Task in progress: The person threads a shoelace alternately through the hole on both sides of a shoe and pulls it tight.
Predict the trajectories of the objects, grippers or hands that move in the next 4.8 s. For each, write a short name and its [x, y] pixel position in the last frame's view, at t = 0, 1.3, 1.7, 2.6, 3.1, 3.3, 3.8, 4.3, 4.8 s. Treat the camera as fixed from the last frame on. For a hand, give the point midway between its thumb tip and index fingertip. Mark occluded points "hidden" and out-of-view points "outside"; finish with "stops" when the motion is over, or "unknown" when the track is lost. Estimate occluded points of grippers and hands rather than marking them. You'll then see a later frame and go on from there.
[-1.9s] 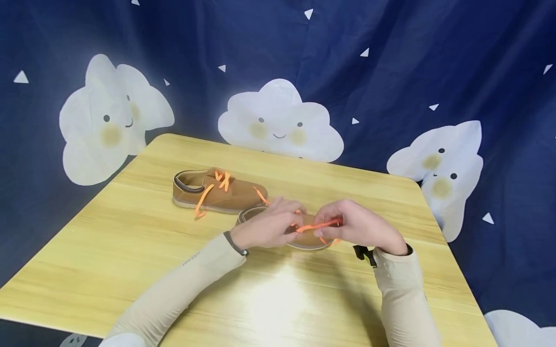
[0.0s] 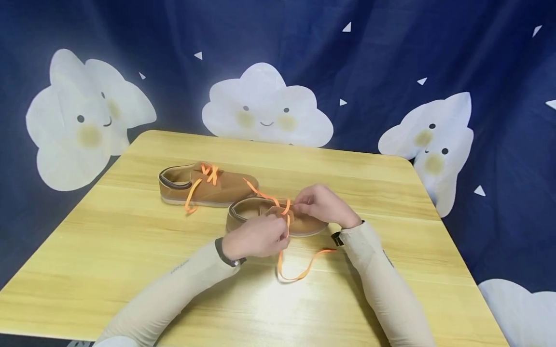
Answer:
orange shoelace: [287, 229] [293, 236] [302, 218] [309, 184] [295, 190] [291, 196] [294, 192] [301, 188] [307, 192]
left hand: [280, 245] [289, 257] [302, 219] [304, 205] [300, 193] [299, 190] [299, 195] [303, 201] [307, 200]
right hand: [292, 207] [298, 221] [292, 215] [308, 160] [306, 165] [301, 166] [294, 179] stops

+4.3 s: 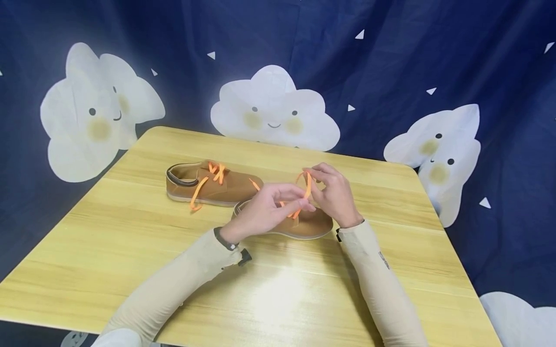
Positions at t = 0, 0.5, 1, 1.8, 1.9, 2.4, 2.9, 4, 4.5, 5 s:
orange shoelace: [308, 191] [314, 195] [313, 198] [301, 215] stops
left hand: [310, 204] [314, 203] [313, 210] [289, 207] [288, 211] [288, 219] [277, 224] [290, 225] [290, 228] [291, 219]
right hand: [303, 176] [301, 179] [295, 188] [291, 190] [291, 192] [289, 194] stops

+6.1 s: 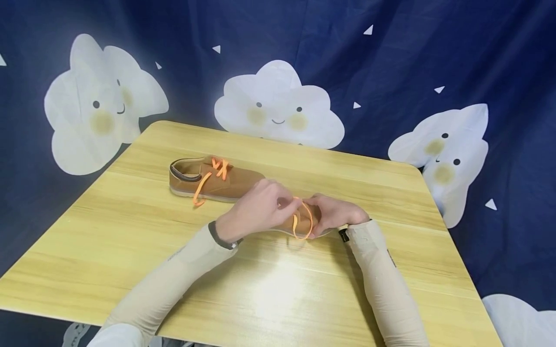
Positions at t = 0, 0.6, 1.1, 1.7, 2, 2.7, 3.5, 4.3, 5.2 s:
orange shoelace: [301, 214] [297, 207] [289, 213] [285, 220] [288, 216] [294, 209] [291, 212] [291, 211] [289, 207]
left hand: [294, 209] [293, 226] [278, 240] [261, 254] [278, 230] [277, 224] [270, 184] [270, 191] [274, 176]
right hand: [300, 226] [300, 223] [301, 223] [302, 222] [303, 220] [305, 224] [305, 222] [305, 222] [303, 207]

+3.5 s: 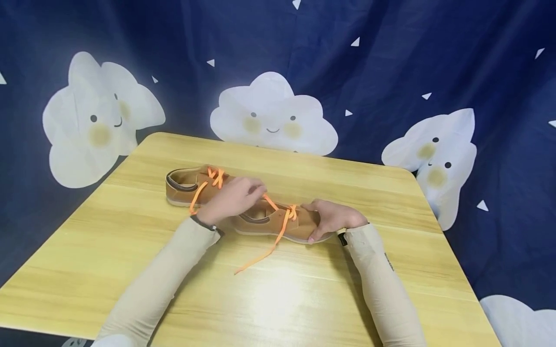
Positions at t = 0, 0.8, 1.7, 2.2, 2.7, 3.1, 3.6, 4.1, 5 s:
orange shoelace: [286, 218] [286, 217] [283, 213] [283, 207] [288, 206] [290, 212] [293, 213] [292, 216] [289, 217]
left hand: [265, 190] [265, 198] [269, 182] [268, 173] [279, 200] [280, 208] [281, 204] stops
right hand: [300, 227] [301, 228] [298, 213] [271, 187] [297, 162] [297, 165] [290, 197] [289, 213] [284, 212]

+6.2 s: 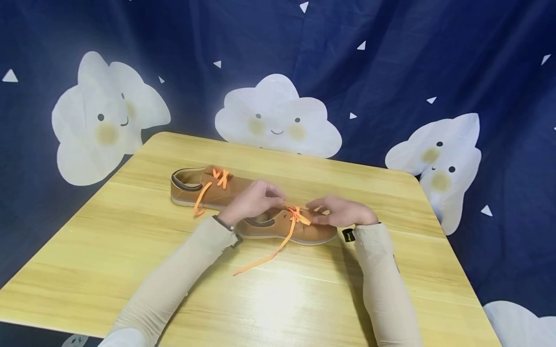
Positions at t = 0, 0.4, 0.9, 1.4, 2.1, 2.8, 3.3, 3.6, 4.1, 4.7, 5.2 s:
left hand: [283, 201] [284, 206] [282, 202] [263, 175] [244, 167] [283, 202] [282, 202] [282, 198] [284, 197] [278, 194] [281, 204]
right hand: [307, 214] [301, 230] [300, 234] [299, 231] [299, 234] [300, 231] [291, 204] [286, 206] [284, 203] [281, 202] [293, 213]

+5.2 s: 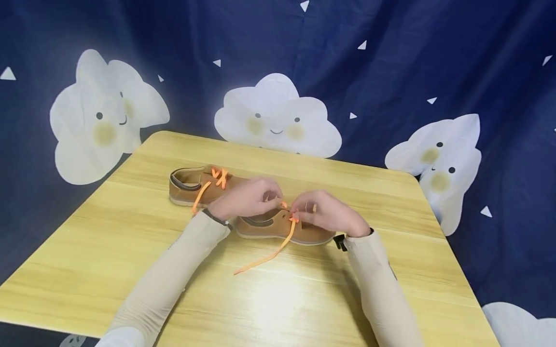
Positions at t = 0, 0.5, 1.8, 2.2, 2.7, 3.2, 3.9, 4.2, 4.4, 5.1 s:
orange shoelace: [292, 221] [287, 234] [294, 204] [294, 207] [297, 216] [299, 215] [297, 216] stops
left hand: [279, 204] [281, 208] [282, 208] [280, 209] [283, 213] [278, 222] stops
right hand: [292, 214] [292, 244] [297, 201] [292, 204] [289, 210] [298, 207] [286, 213] stops

